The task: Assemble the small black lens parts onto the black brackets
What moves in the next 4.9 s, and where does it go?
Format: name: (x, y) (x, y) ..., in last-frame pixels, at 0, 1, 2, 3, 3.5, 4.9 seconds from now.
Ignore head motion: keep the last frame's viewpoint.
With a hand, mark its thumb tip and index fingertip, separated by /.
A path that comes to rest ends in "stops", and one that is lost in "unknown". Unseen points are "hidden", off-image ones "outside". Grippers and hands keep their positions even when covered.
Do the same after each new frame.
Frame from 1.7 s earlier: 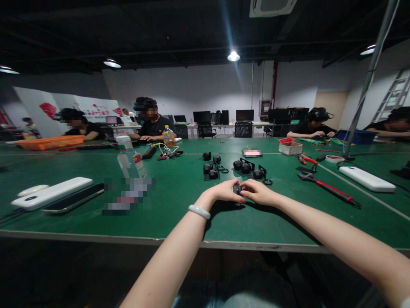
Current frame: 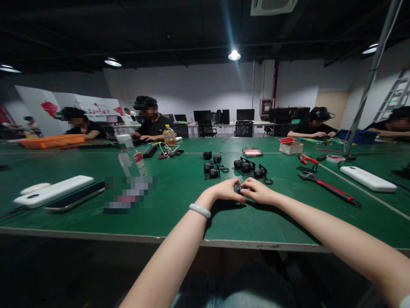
left hand: (245, 202)/(243, 190) (244, 202)/(247, 186) (245, 201)/(243, 188) (245, 201)/(245, 187) (245, 201)/(244, 186) (244, 195)/(240, 179)
right hand: (242, 192)/(240, 190) (244, 200)/(240, 186) (244, 195)/(239, 186) (245, 197)/(240, 185) (244, 196)/(240, 185) (294, 168)/(295, 162)

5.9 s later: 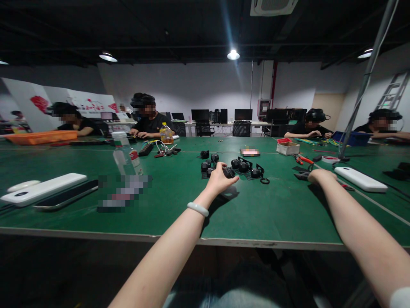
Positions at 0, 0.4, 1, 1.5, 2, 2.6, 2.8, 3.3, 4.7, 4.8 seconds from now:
black lens and bracket assembly: (229, 172) (230, 171) (235, 177) (236, 181) (235, 184) (234, 186) (233, 186) (233, 186) (238, 189) (238, 189)
red-handled adjustable wrench: (322, 181) (305, 162) (277, 175) (273, 178) (267, 182) (264, 185) (264, 186) (262, 186) (267, 186) (266, 186)
left hand: (238, 178)/(228, 167) (240, 178)/(233, 168) (235, 179)/(241, 170) (235, 177)/(244, 173) (233, 169)/(246, 178) (231, 169)/(245, 179) (231, 169)/(244, 180) (230, 169)/(242, 181) (236, 177)/(246, 185) (236, 178)/(246, 186)
right hand: (310, 175)/(316, 176) (297, 163)/(299, 161) (271, 176)/(272, 172) (263, 182)/(264, 177) (262, 186)/(261, 181) (255, 193)/(259, 185) (254, 201)/(259, 186) (253, 200)/(259, 186) (256, 200)/(263, 185) (256, 200)/(263, 185)

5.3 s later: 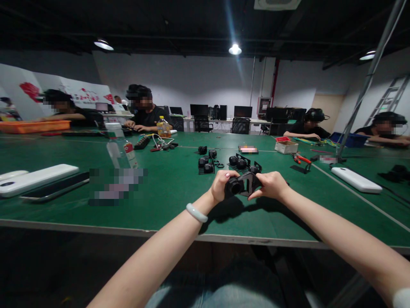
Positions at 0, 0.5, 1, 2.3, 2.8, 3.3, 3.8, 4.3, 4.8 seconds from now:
black lens and bracket assembly: (234, 186) (232, 183) (234, 177) (231, 183) stops
red-handled adjustable wrench: (264, 184) (261, 183) (294, 160) hidden (301, 181) stops
left hand: (231, 175)/(241, 184) (226, 173)/(237, 178) (235, 171)/(234, 177) (231, 176)/(229, 180) (231, 184)/(234, 180) (231, 184)/(233, 181) (232, 184)/(233, 181) (232, 183)/(233, 180) (230, 189)/(232, 180)
right hand: (251, 198)/(259, 183) (250, 197)/(258, 182) (277, 166)/(290, 164) unknown

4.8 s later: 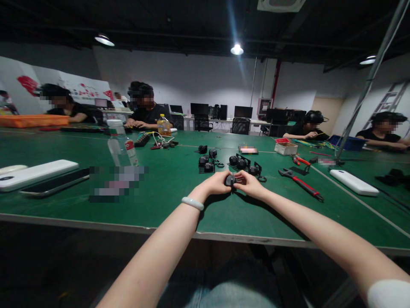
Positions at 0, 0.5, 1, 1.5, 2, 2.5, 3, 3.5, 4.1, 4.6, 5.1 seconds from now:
black lens and bracket assembly: (231, 181) (213, 159) (188, 163) (191, 166) stops
black retaining ring: (220, 165) (220, 165) (220, 165) (220, 165) hidden hidden hidden (218, 172) stops
left hand: (230, 188)/(232, 179) (217, 165)/(212, 155) (190, 168)/(186, 159) (190, 170)/(191, 160) (199, 163)/(200, 152) (213, 171)/(214, 159) (213, 171)/(215, 164) (213, 173)/(215, 167) (212, 173)/(212, 165) (213, 172)/(214, 165) (217, 173)/(216, 165)
right hand: (236, 186)/(234, 178) (239, 187)/(235, 177) (238, 187)/(234, 181) (237, 186)/(234, 182) (215, 178)/(219, 166) (213, 173)/(217, 166) (213, 174)/(216, 169) (216, 178)/(216, 171) (219, 178)/(217, 173) (218, 178)/(217, 176) (221, 177)/(219, 172)

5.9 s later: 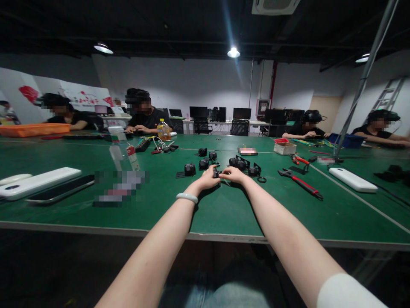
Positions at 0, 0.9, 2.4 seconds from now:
black lens and bracket assembly: (216, 174) (238, 181) (237, 181)
black retaining ring: (220, 175) (243, 182) (241, 182)
left hand: (220, 180)/(217, 166) (240, 189)/(240, 175) (240, 189)/(240, 173)
right hand: (221, 177)/(221, 177) (243, 188)/(240, 179) (242, 179)/(241, 176)

